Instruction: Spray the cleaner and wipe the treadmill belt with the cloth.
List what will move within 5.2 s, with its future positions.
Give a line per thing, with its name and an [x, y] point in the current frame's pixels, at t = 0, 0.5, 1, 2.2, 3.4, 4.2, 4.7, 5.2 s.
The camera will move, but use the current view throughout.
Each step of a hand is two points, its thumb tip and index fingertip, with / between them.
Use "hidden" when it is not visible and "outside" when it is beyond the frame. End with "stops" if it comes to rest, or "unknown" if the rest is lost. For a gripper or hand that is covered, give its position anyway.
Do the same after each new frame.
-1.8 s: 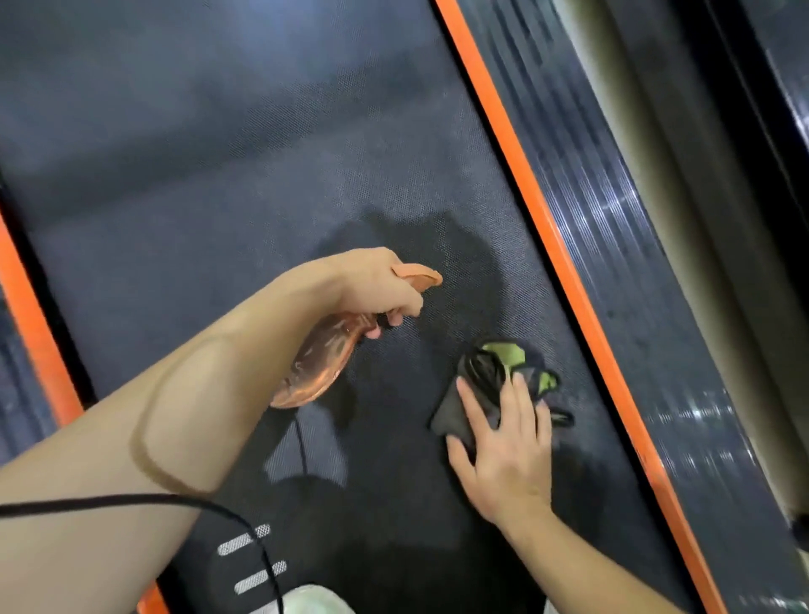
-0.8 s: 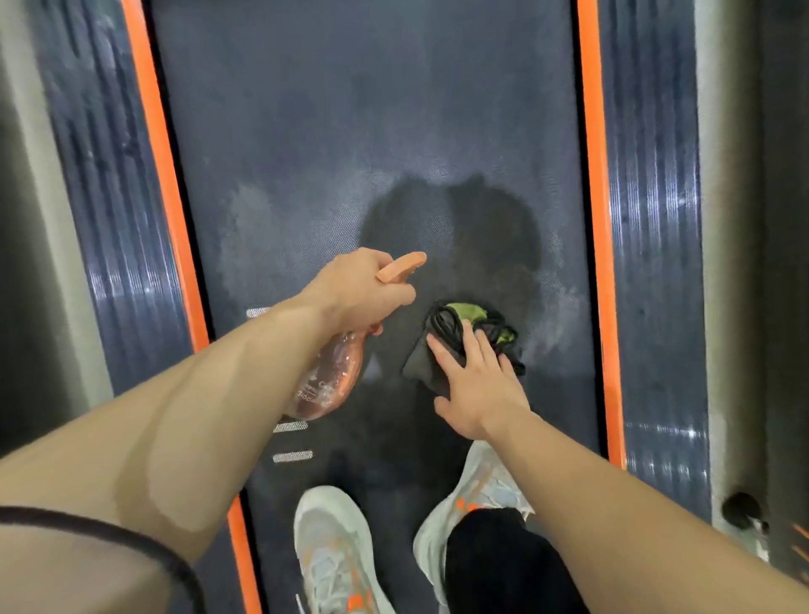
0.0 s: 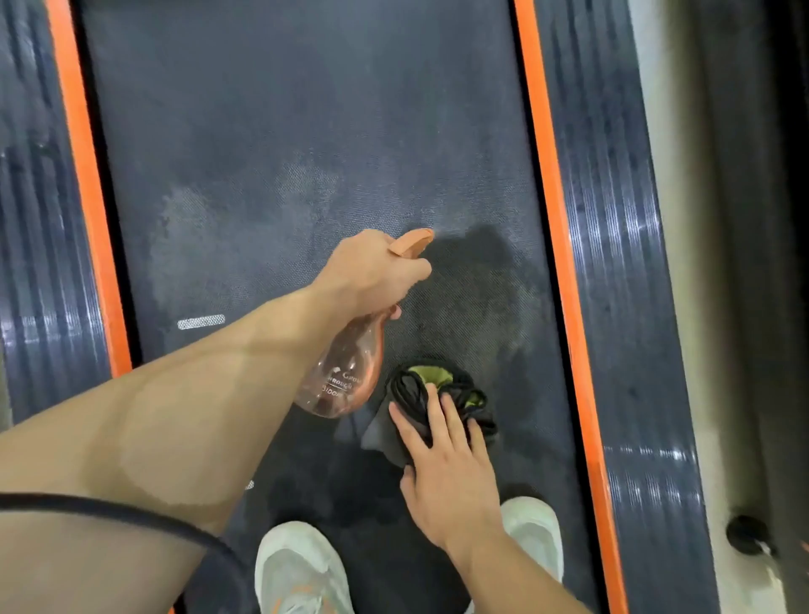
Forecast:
pink translucent spray bottle: [360, 339] [372, 393] [355, 359] [304, 465] [234, 438] [186, 442] [171, 415] [174, 434]
gray and green cloth: [427, 405] [494, 430] [499, 252] [473, 445] [404, 362] [337, 342] [280, 337] [299, 374]
left hand: [418, 269]/[404, 277] [443, 354]/[426, 357] [411, 295]/[400, 304] [371, 405]/[351, 413] [282, 359]/[270, 368] [220, 355]/[212, 375] [178, 325]/[183, 333] [188, 341]/[184, 358]
right hand: [407, 485]/[402, 409] [465, 479]/[473, 413] [474, 281]/[481, 240] [453, 492]/[447, 436] [387, 402]/[380, 355] [316, 376]/[308, 332] [263, 413]/[242, 370] [282, 442]/[260, 402]

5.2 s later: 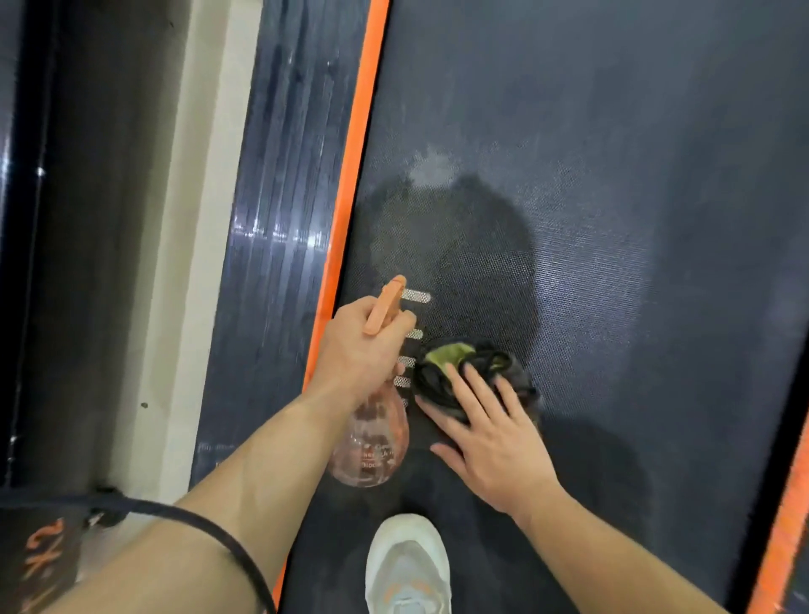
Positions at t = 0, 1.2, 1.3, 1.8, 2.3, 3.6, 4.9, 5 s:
pink translucent spray bottle: [375, 405] [359, 355] [348, 360] [330, 380] [348, 437] [391, 515] [345, 521] [346, 512]
gray and green cloth: [475, 379] [508, 110] [462, 135] [426, 186] [469, 224] [492, 421] [470, 513] [469, 504]
left hand: [409, 315]/[404, 333] [385, 258]/[376, 279] [375, 264]/[367, 282] [354, 288]/[353, 305] [382, 352]/[377, 361] [417, 432]/[409, 438] [366, 445]/[369, 454] [370, 439]/[373, 448]
right hand: [439, 440]/[429, 392] [462, 133]/[486, 91] [427, 179]/[436, 134] [390, 236]/[394, 190] [435, 270]/[438, 214] [472, 483]/[451, 410] [431, 563]/[443, 497] [429, 554]/[441, 487]

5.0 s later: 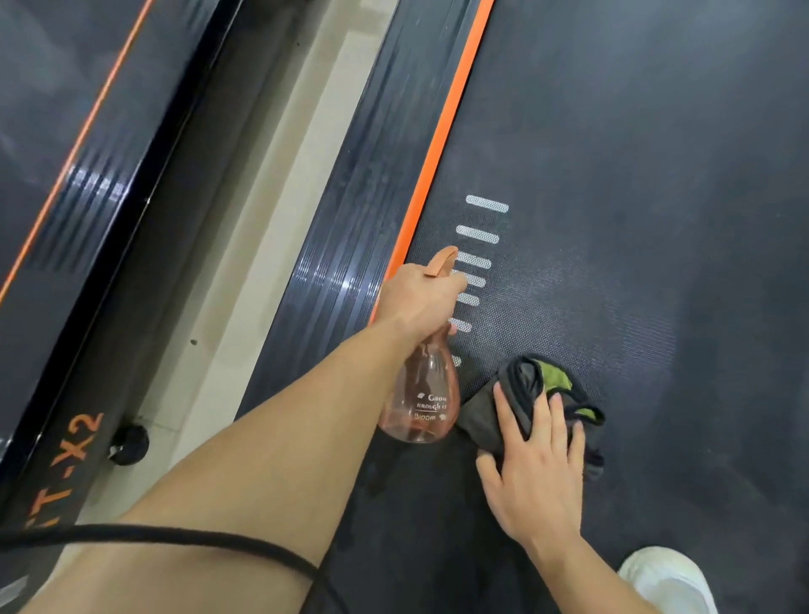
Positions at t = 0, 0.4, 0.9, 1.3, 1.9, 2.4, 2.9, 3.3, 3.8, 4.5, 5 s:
pink translucent spray bottle: [425, 362] [397, 352] [365, 393] [403, 482] [479, 478] [499, 427] [442, 398] [446, 464] outside [622, 594] outside
gray and green cloth: [533, 405] [495, 200] [475, 220] [500, 453] [546, 492] [652, 381] [527, 322] [526, 462] [624, 601] outside outside
left hand: [461, 284]/[459, 299] [422, 272]/[427, 266] [391, 312]/[397, 297] [457, 395]/[457, 392] [559, 420]/[547, 427] [575, 357]/[562, 356] [479, 321]/[490, 315] [503, 380]/[505, 379] [646, 567]/[651, 548] [729, 568]/[713, 563] [687, 581]/[657, 575]
right hand: [489, 456]/[503, 392] [447, 232]/[467, 190] [439, 258]/[447, 216] [451, 513]/[455, 457] [480, 527]/[503, 476] [597, 396]/[623, 353] [496, 373]/[485, 324] [496, 531]/[480, 464] outside/[602, 562] outside outside/[690, 591]

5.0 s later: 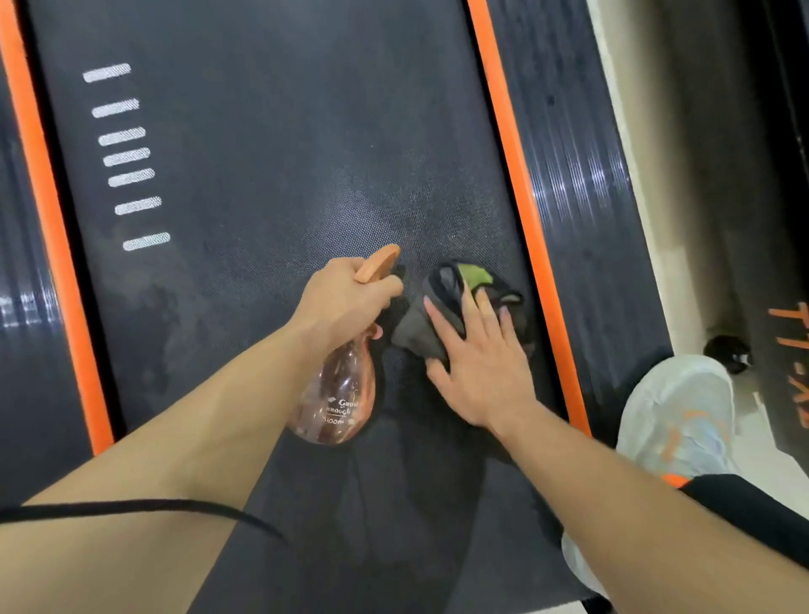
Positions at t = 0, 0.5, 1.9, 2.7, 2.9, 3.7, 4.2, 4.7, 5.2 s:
pink translucent spray bottle: [344, 363] [295, 366] [322, 477] [386, 481] [354, 481] [304, 474] [302, 472] [285, 442] [206, 442]
gray and green cloth: [460, 310] [462, 312] [474, 412] [486, 506] [482, 477] [472, 283] [446, 432] [411, 381] [336, 372]
left hand: [394, 285]/[382, 298] [344, 284]/[338, 297] [393, 403]/[384, 406] [444, 402]/[426, 411] [407, 399]/[395, 407] [349, 393]/[341, 402] [345, 388]/[335, 400] [316, 352]/[313, 367] [237, 352]/[237, 363]
right hand: [430, 360]/[432, 299] [440, 362]/[433, 309] [444, 447]/[452, 395] [460, 560]/[460, 503] [455, 528]/[455, 471] [437, 313]/[453, 270] [418, 471]/[428, 420] [383, 420]/[393, 371] [318, 423]/[306, 378]

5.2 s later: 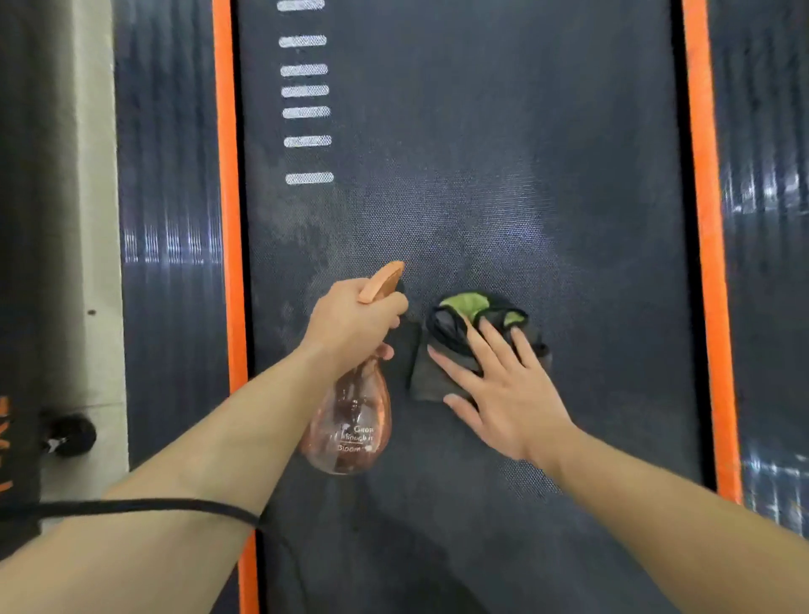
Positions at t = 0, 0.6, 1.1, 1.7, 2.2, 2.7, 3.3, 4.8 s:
pink translucent spray bottle: [354, 386] [319, 437] [344, 525] [290, 516] [238, 466] [269, 422] [236, 384] outside
gray and green cloth: [475, 342] [458, 397] [453, 439] [419, 433] [319, 276] [409, 406] [308, 150] [459, 492]
left hand: [396, 301]/[393, 312] [364, 348]/[364, 352] [357, 427]/[355, 423] [306, 413]/[300, 434] [256, 364]/[253, 360] [279, 328]/[278, 325] [246, 285]/[246, 301] [317, 543]/[316, 537]
right hand: [451, 390]/[440, 344] [433, 446]/[428, 396] [430, 490]/[424, 432] [400, 481]/[392, 427] [305, 327]/[296, 282] [384, 460]/[385, 409] [278, 187]/[286, 144] [450, 554]/[435, 494]

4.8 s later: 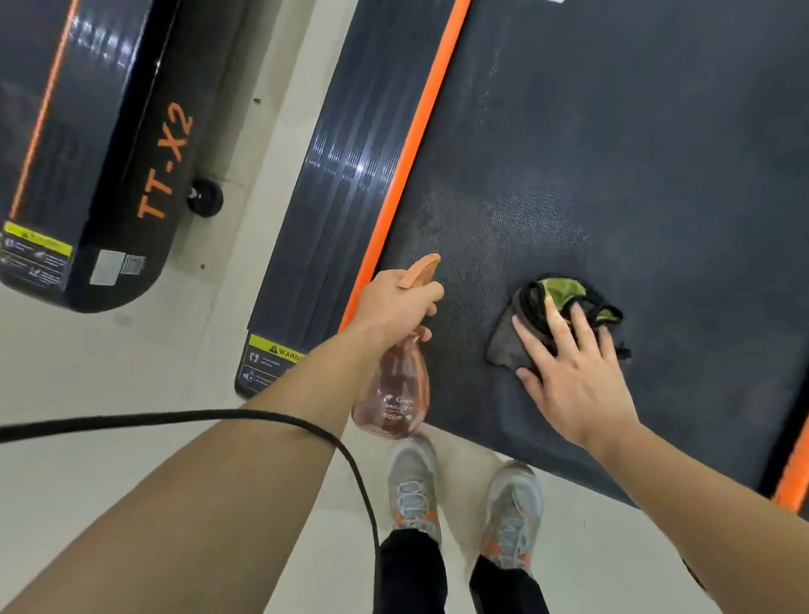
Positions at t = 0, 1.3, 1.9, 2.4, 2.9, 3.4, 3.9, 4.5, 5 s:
pink translucent spray bottle: [397, 361] [333, 387] [386, 467] [339, 497] [335, 457] [343, 509] [376, 548] [371, 537] [336, 531]
gray and green cloth: [556, 324] [462, 181] [489, 396] [487, 414] [417, 356] [470, 371] [497, 428] [480, 424] [446, 400]
left hand: [437, 291]/[435, 290] [362, 309]/[368, 317] [415, 387]/[410, 398] [369, 416]/[369, 419] [356, 387]/[364, 378] [372, 446]/[377, 439] [387, 473]/[388, 480] [371, 460]/[368, 478] [342, 461]/[342, 463]
right hand: [527, 370]/[528, 324] [427, 221]/[439, 177] [469, 443]/[467, 394] [464, 457]/[462, 406] [397, 404]/[388, 359] [443, 412]/[449, 363] [487, 473]/[471, 423] [472, 471]/[451, 423] [443, 434]/[411, 410]

